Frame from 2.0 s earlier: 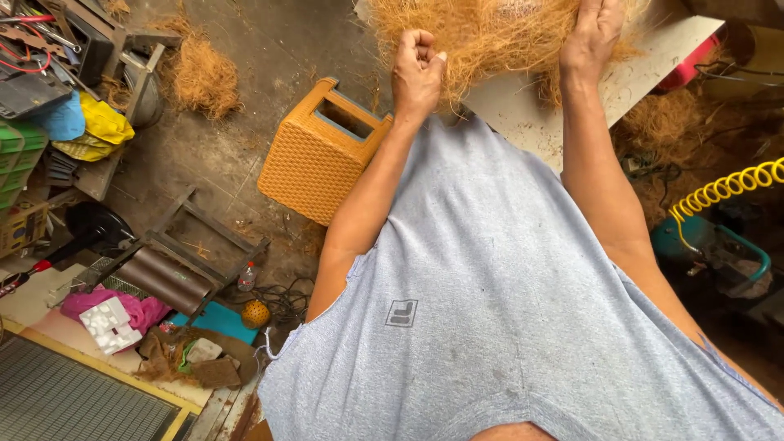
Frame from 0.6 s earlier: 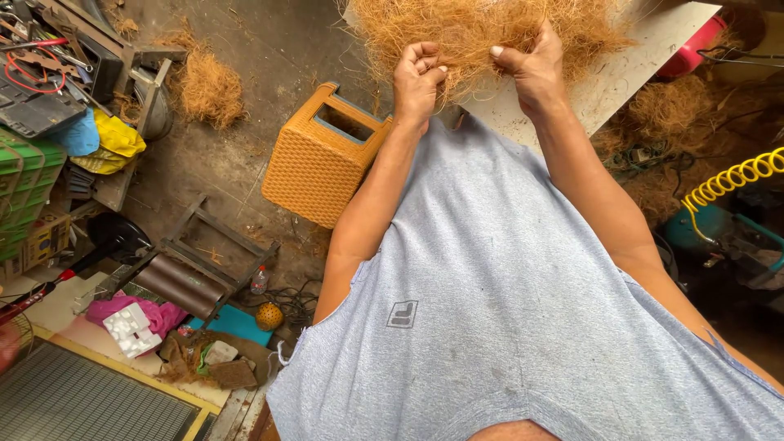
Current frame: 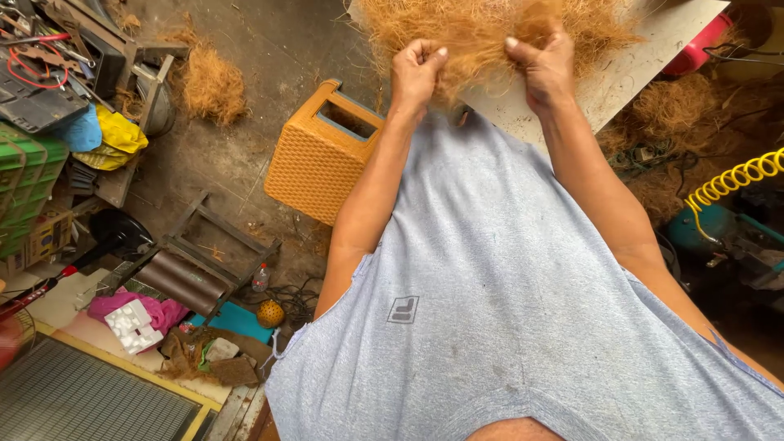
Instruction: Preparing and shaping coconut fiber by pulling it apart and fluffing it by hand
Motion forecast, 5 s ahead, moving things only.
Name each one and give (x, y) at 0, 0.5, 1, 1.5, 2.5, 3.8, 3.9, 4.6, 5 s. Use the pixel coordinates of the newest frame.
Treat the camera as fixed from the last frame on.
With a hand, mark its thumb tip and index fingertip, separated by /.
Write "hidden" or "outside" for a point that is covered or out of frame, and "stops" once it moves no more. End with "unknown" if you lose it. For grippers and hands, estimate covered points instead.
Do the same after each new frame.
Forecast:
large mat of coconut fiber: (488, 29) (488, 26) (487, 25) (487, 26) (483, 18) (479, 20) (477, 20) (468, 13) (480, 3)
left hand: (443, 53)/(441, 49) (471, 25)/(449, 9) (478, 42)/(455, 8) (473, 42)/(462, 9) (463, 71)/(455, 26) (494, 91)/(491, 66) (518, 67)/(520, 31) (515, 61)/(515, 12) (467, 57)/(453, 8)
right hand: (511, 42)/(525, 20) (490, 62)/(494, 47) (479, 29)/(488, 23) (477, 33)/(482, 22) (494, 37)/(504, 26) (539, 14)/(538, 12) (534, 13)/(531, 3) outside (506, 29)/outside

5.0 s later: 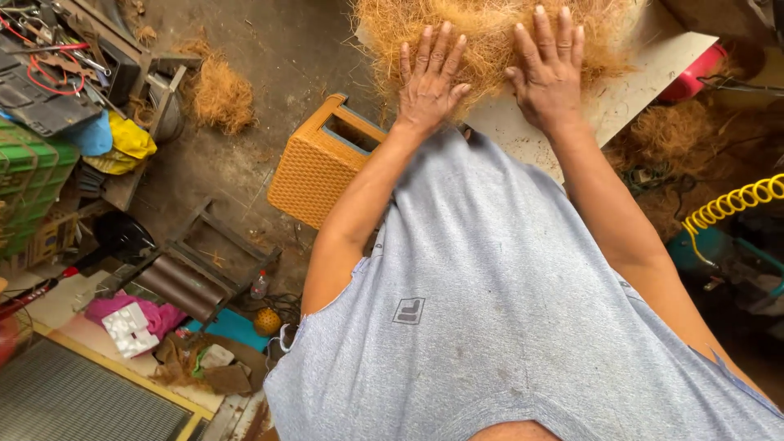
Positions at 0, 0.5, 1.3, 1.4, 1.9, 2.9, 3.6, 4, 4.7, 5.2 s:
large mat of coconut fiber: (488, 37) (492, 51) (503, 64) (497, 63) (492, 64) (497, 47) (548, 55) stops
small tuft of coconut fiber: (563, 106) (563, 106) (563, 106) (563, 106) (563, 106) (563, 106) (570, 119) (580, 124) (591, 120) (694, 138)
left hand: (475, 85)/(462, 40) (441, 87)/(428, 50) (456, 63)/(452, 52) (458, 62)/(450, 42) (452, 53)/(444, 36) (450, 91)/(441, 57) (544, 145)/(534, 99) (532, 137)/(566, 108) (544, 104)/(548, 88) (487, 114)/(509, 100)
right hand: (512, 62)/(520, 21) (634, 51)/(632, 38) (478, 53)/(473, 55) (478, 52)/(473, 57) (489, 49)/(486, 54) (630, 61)/(626, 66) (568, 117)/(586, 112) (567, 145)/(596, 120) (593, 142)/(605, 158) (713, 166)/(720, 168)

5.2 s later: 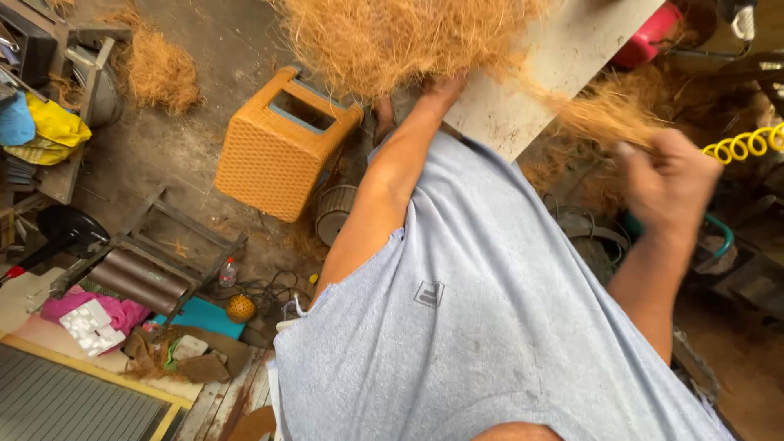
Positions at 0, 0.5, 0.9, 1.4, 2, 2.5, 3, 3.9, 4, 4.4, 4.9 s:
large mat of coconut fiber: (410, 34) (410, 34) (407, 44) (398, 47) (431, 49) (443, 40) (415, 66) (425, 70) (422, 70) (429, 67) (428, 68)
small tuft of coconut fiber: (600, 116) (708, 59) (634, 42) (531, 51) (486, 55) (564, 45) (423, 89) hidden hidden hidden hidden
left hand: (428, 89)/(450, 73) (472, 97)/(470, 75) (434, 83)/(425, 90) (337, 65)/(332, 50) (448, 121)/(427, 92) (515, 92)/(507, 44) (420, 111)/(415, 93) (395, 82)/(385, 70) (387, 81)/(388, 82) (387, 76)/(370, 63) (412, 87)/(402, 77)
right hand: (625, 143)/(632, 146) (755, 85)/(753, 61) (665, 49)/(636, 29) (535, 77)/(537, 43) (484, 76)/(490, 44) (571, 82)/(579, 58) (435, 103)/(449, 104) (399, 84)/(408, 90) (411, 76)/(420, 83) (401, 86)/(407, 62) (408, 70)/(417, 63)

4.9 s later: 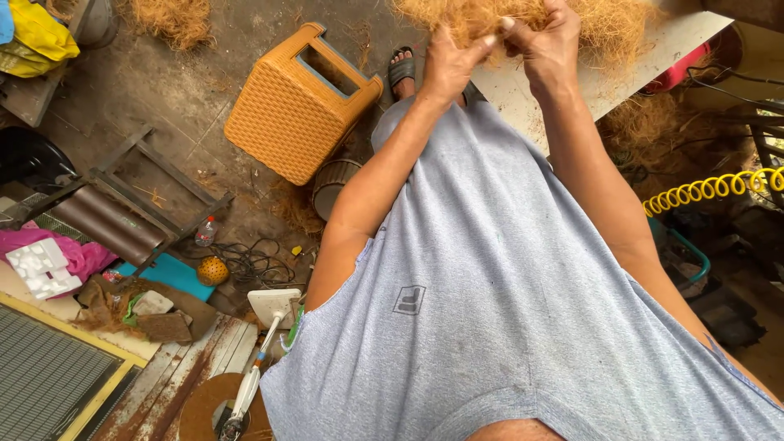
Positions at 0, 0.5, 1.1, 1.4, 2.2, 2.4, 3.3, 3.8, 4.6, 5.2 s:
left hand: (495, 37)/(482, 26) (490, 30)/(489, 27) (495, 38)/(468, 34) (485, 18)/(470, 23) (452, 11)/(449, 0) (490, 11)/(487, 13) (472, 30)/(469, 29) (480, 31)/(478, 25) (446, 37)/(441, 35) (445, 60)/(433, 45)
right hand: (504, 12)/(518, 5) (494, 41)/(510, 9) (504, 42)/(504, 34) (512, 70)/(498, 12) (606, 101)/(614, 90) (523, 44)/(532, 30) (512, 20)/(526, 5) (499, 28)/(509, 5) (525, 18)/(538, 10) (531, 30)/(543, 5)

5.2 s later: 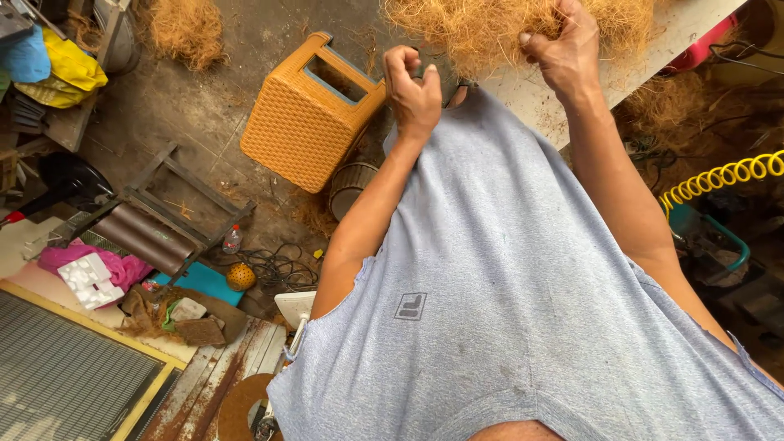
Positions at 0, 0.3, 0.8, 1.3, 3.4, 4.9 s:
large mat of coconut fiber: (508, 25) (510, 23) (510, 22) (509, 21) (482, 9) (458, 22)
left hand: (439, 68)/(426, 55) (483, 84)/(487, 26) (481, 69)/(490, 67) (486, 77)/(510, 65) (411, 12)/(401, 7) (409, 74)/(395, 63)
right hand: (522, 32)/(532, 6) (519, 28)/(537, 18) (537, 24)/(556, 13) (559, 19)/(558, 34) outside (429, 32)/(435, 39)

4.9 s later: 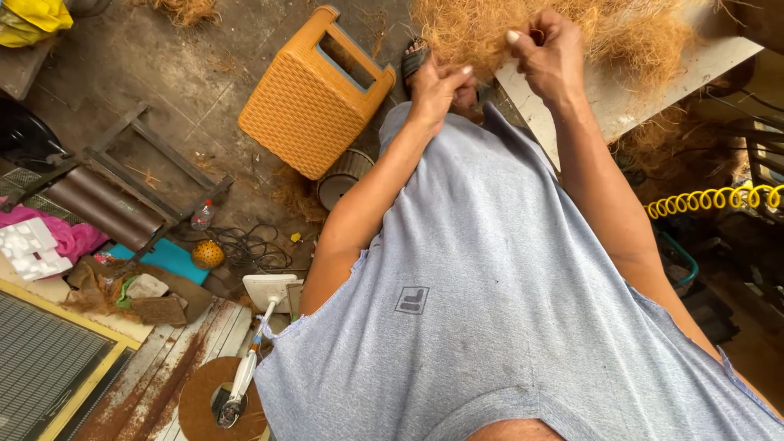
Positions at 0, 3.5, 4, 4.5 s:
large mat of coconut fiber: (539, 25) (527, 37) (532, 34) (543, 34)
left hand: (471, 69)/(455, 54) (470, 19)/(475, 3) (513, 59)/(499, 2) (494, 33)/(495, 22)

